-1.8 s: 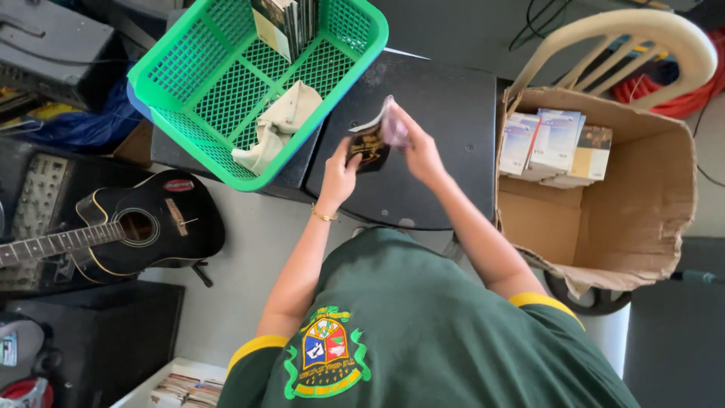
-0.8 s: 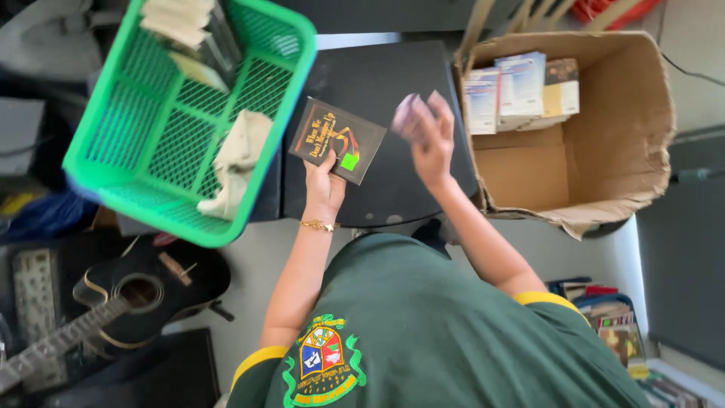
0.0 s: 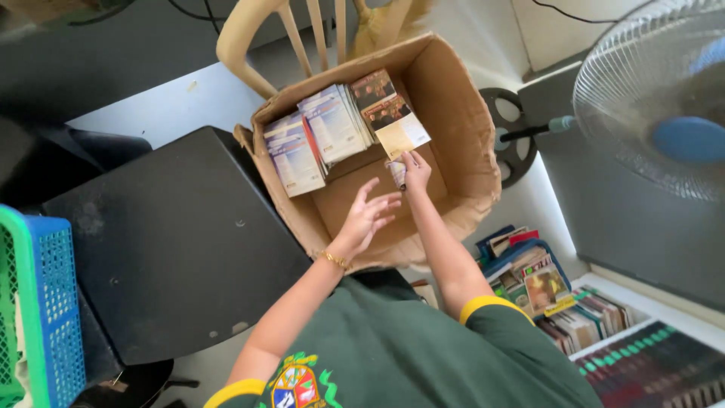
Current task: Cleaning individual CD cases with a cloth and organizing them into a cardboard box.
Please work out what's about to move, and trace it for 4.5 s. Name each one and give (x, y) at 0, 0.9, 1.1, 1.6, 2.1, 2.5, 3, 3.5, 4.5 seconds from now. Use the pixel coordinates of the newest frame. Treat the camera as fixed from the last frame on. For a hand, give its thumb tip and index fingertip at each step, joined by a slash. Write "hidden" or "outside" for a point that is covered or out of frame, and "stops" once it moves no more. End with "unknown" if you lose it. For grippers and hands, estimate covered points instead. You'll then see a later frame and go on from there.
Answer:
pink-purple checked cloth: (397, 172) (394, 166) (397, 169) (315, 227) (22, 324) (37, 260) (61, 290) (254, 235) (203, 219)
black booklet with tan back cover: (395, 126) (380, 117) stops
black booklet with tan back cover: outside outside outside outside outside outside outside (175, 317) (184, 307)
left hand: (384, 201)/(374, 178) (369, 203)/(370, 192) (356, 211)/(357, 200) (290, 272)/(281, 251) (70, 343)/(36, 335) (100, 348)/(76, 342) (25, 381)/(28, 362) (217, 308)/(186, 307) (234, 298)/(204, 297)
right hand: (401, 151)/(410, 150) (391, 152)/(393, 149) (394, 154)/(397, 153) (311, 218)/(324, 200) outside/(31, 310) outside/(23, 240) (24, 268)/(31, 268) (241, 250)/(246, 209) (210, 218)/(190, 207)

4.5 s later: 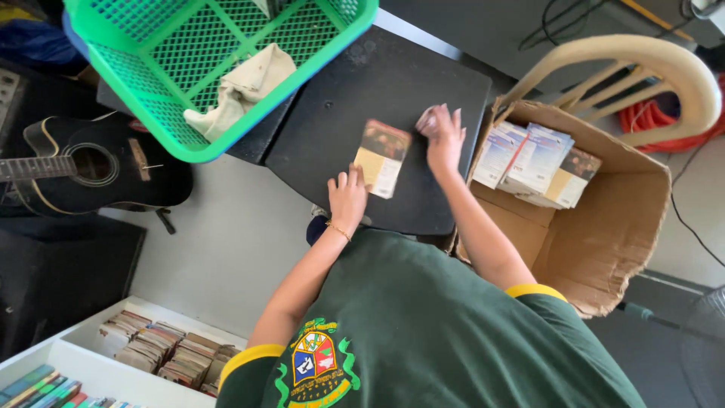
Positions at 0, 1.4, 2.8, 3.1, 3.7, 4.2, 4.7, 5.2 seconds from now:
pink-purple checked cloth: (428, 122) (426, 140) (429, 132) (443, 176) (369, 144) (332, 112) (358, 125) (355, 138)
black booklet with tan back cover: (381, 159) (385, 171) (379, 159) (376, 170) (336, 161) (338, 179) (342, 165) (339, 157)
left hand: (370, 188)/(359, 166) (365, 185)/(350, 159) (384, 155)/(394, 146) (375, 166)/(392, 130) (327, 184)/(319, 181) (327, 199)/(327, 205) (323, 189)/(324, 182) (342, 161)/(352, 152)
right hand: (431, 127)/(434, 108) (430, 146)/(431, 124) (435, 143)/(434, 109) (443, 181)/(449, 149) (361, 158)/(358, 163) (340, 114)/(321, 100) (355, 129)/(349, 110) (353, 136)/(340, 124)

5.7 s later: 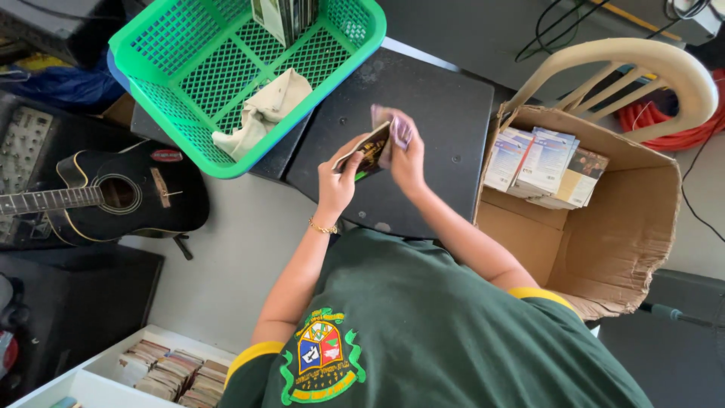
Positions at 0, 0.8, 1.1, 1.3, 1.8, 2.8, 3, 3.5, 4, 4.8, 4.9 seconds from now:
pink-purple checked cloth: (395, 129) (410, 163) (438, 173) (432, 168) (504, 215) (556, 202) (580, 198) (595, 185) (585, 189) (538, 196) (505, 179)
black booklet with tan back cover: (365, 152) (378, 162) (378, 166) (390, 177) (481, 183) (617, 159) (638, 156) (632, 161) (615, 167) (629, 155) (629, 155)
left hand: (361, 152)/(367, 137) (358, 153)/(362, 143) (349, 166)/(354, 159) (369, 172)/(371, 164) (435, 177)/(424, 155) (578, 191)/(574, 186) (585, 184)/(589, 171) (581, 180)/(605, 163) (578, 182)/(587, 171) (536, 193)/(536, 171) (503, 176)/(504, 153)
right hand: (393, 127)/(390, 112) (397, 154)/(393, 136) (451, 159)/(446, 182) (445, 174)/(434, 165) (502, 205)/(503, 194) (569, 185)/(560, 193) (593, 186)/(598, 184) (585, 189)/(606, 177) (574, 194)/(588, 181) (553, 189)/(564, 187) (517, 172)/(524, 166)

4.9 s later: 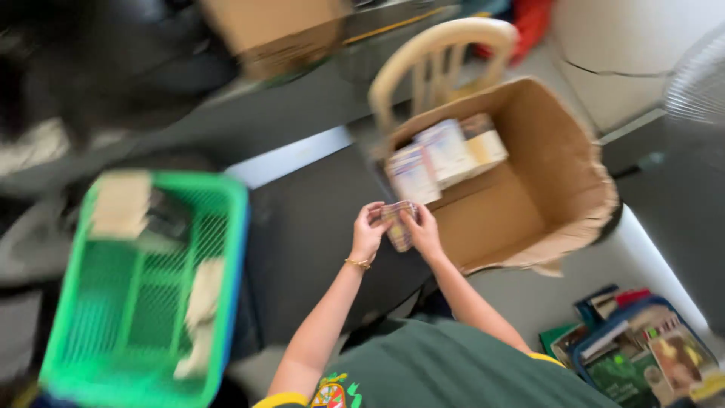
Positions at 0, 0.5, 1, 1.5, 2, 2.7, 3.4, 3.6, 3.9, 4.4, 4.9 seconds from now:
pink-purple checked cloth: (397, 222) (233, 238) (202, 206) (328, 236) (282, 270) (310, 227) (297, 249) (302, 225) (298, 221) (352, 182) (286, 289)
booklet with white and green back cover: (45, 316) (45, 316) (63, 266) (168, 320) (251, 280) (249, 287) (282, 258) (273, 270) (267, 286) (254, 290) (248, 285)
left hand: (394, 220)/(382, 202) (244, 277)/(230, 262) (211, 289)/(185, 277) (267, 263)/(250, 252) (309, 278)/(271, 267) (305, 278)/(284, 266) (318, 265)/(308, 262) (317, 270)/(304, 263) (319, 272)/(280, 251) (298, 252)/(291, 253) (324, 291)/(323, 286)
right hand: (398, 213)/(403, 202) (215, 220)/(212, 215) (186, 186)/(196, 183) (311, 209)/(315, 216) (300, 270)/(280, 271) (321, 228)/(295, 223) (318, 248)/(290, 235) (315, 226)/(289, 222) (307, 223)/(287, 221) (357, 184)/(341, 164) (297, 278)/(268, 288)

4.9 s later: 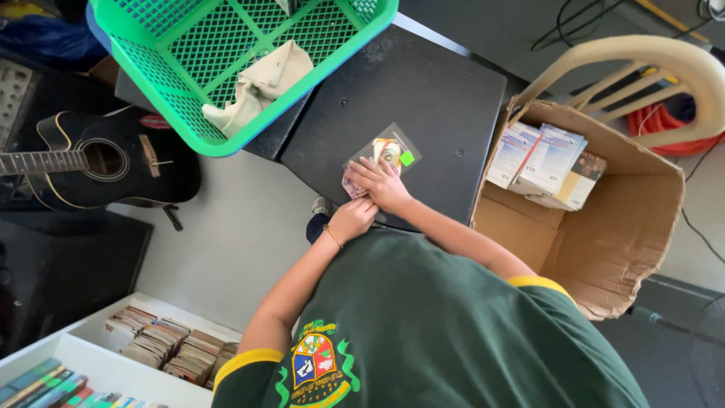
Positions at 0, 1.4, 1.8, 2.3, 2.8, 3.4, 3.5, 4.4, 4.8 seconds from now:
pink-purple checked cloth: (355, 184) (482, 149) (335, 191) (355, 185) (345, 160) (413, 159) (400, 173) (378, 126) (378, 131)
booklet with white and green back cover: (384, 158) (370, 130) (371, 168) (375, 171) (359, 181) (373, 153) (382, 151) (356, 95) (349, 111)
left hand: (374, 210)/(377, 205) (352, 123)/(339, 113) (360, 198)/(351, 199) (366, 202)/(358, 202) (348, 184)/(350, 184) (353, 181)/(357, 174) (368, 181)/(372, 178) (345, 117)/(330, 104) (346, 126)/(321, 111)
right hand: (369, 183)/(344, 171) (480, 145)/(483, 134) (347, 194)/(323, 184) (367, 189)/(351, 179) (359, 161)/(340, 162) (420, 137)/(419, 133) (409, 139)/(405, 138) (371, 115)/(391, 93) (369, 123)/(380, 117)

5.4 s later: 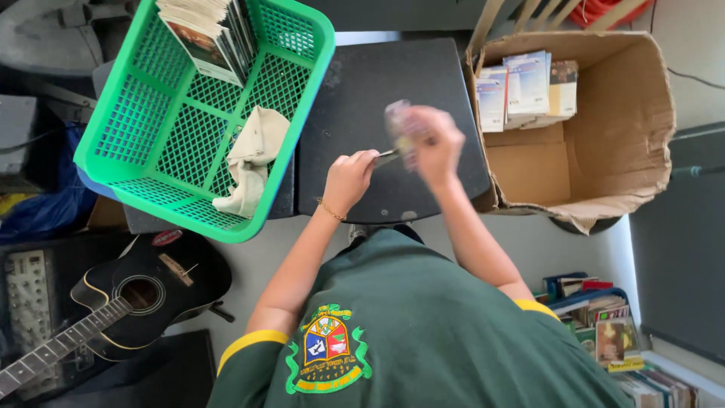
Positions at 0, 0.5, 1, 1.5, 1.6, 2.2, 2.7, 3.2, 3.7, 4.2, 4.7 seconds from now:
pink-purple checked cloth: (402, 130) (412, 134) (470, 166) (597, 148) (597, 136) (545, 129) (579, 127) (491, 118) (320, 41) (314, 50) (444, 105)
booklet with white and green back cover: (385, 156) (391, 164) (465, 95) (670, 75) (669, 66) (589, 73) (622, 72) stops
white booklet with red-orange picture: (204, 51) (204, 51) (204, 51) (204, 51) (204, 51) (204, 51) (204, 51) (204, 51) (204, 51) (274, 35) (397, 82)
left hand: (373, 162)/(378, 156) (367, 158)/(375, 154) (415, 113)/(403, 102) (592, 105)/(583, 86) (591, 103)/(591, 91) (564, 103)/(566, 99) (552, 119)/(553, 114) (491, 129)/(484, 118) (323, 124)/(322, 114) (323, 133)/(326, 126) (332, 130)/(332, 120)
right hand: (413, 124)/(406, 113) (417, 129)/(419, 114) (486, 143)/(468, 146) (607, 127)/(606, 131) (607, 116)/(606, 119) (554, 115)/(553, 120) (587, 112)/(583, 120) (493, 111)/(493, 101) (294, 48)/(326, 54) (299, 23)/(315, 23) (439, 68)/(439, 77)

